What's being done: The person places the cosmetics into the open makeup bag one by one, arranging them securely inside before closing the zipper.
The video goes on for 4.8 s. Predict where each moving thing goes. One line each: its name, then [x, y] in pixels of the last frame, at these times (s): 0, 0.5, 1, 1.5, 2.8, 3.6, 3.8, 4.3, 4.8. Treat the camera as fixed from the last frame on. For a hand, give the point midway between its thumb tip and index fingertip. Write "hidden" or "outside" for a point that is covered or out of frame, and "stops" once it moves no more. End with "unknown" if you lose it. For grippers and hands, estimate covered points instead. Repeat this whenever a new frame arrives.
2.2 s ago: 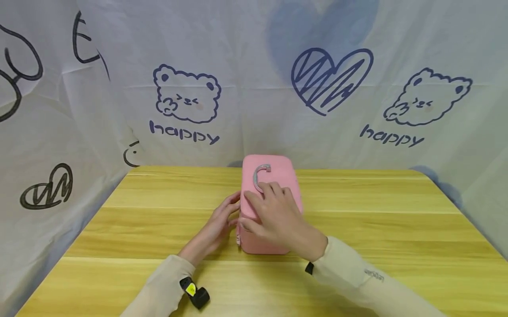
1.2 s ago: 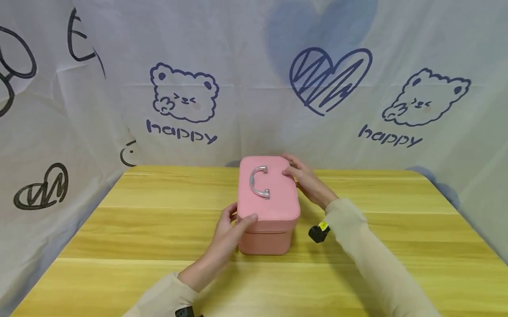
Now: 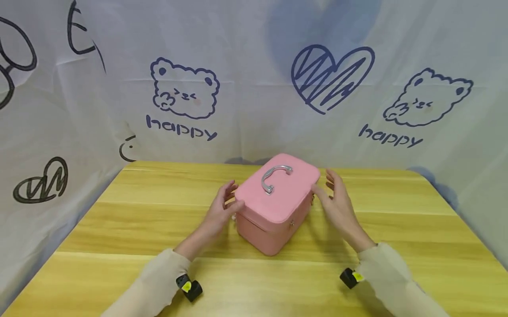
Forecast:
left hand: [239, 188] [253, 203] [252, 198] [253, 198] [242, 190] [234, 185] [249, 189] [250, 193] [256, 195]
right hand: [312, 177] [290, 223] [290, 225] [284, 233] [287, 209] [290, 213] [286, 224] [291, 226] [292, 231]

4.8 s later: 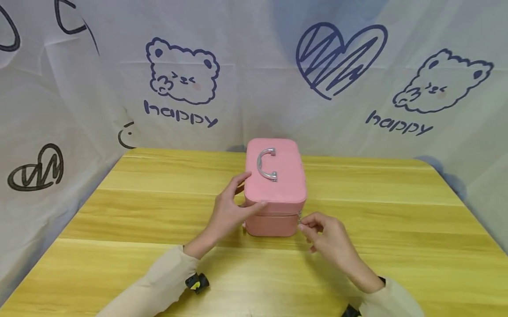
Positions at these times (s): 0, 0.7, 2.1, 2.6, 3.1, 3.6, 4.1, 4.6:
left hand: [258, 186] [261, 186] [254, 172] [252, 177] [256, 180] [258, 182] [245, 165] [242, 183]
right hand: [295, 222] [254, 225] [277, 221] [295, 221] [290, 226] [273, 221] [285, 224] [299, 222]

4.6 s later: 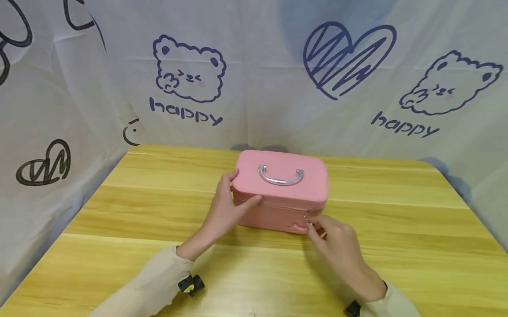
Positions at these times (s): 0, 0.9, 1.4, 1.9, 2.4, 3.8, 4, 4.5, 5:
left hand: [247, 182] [247, 185] [247, 185] [247, 186] [247, 185] [263, 193] [266, 194] [272, 195] [274, 195]
right hand: [304, 223] [314, 217] [299, 215] [266, 216] [245, 215] [304, 217] [306, 221] [301, 230] [283, 228]

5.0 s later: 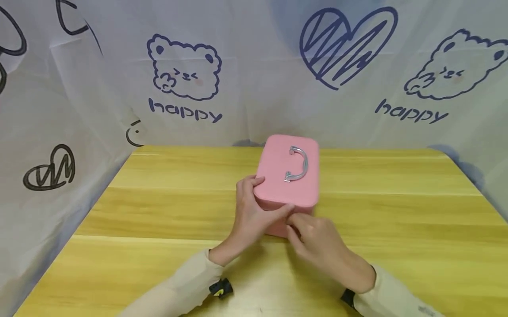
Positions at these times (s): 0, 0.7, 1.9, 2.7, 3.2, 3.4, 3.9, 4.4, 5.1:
pink makeup case with silver handle: [287, 184] [288, 185] [285, 189] [288, 188] [288, 185] [287, 184] [289, 191] [279, 194] [279, 174]
left hand: [274, 191] [263, 189] [261, 180] [268, 186] [271, 181] [268, 176] [259, 160] [264, 159] [242, 163]
right hand: [284, 224] [293, 226] [313, 225] [290, 230] [276, 222] [283, 222] [301, 159] [299, 179] [305, 158]

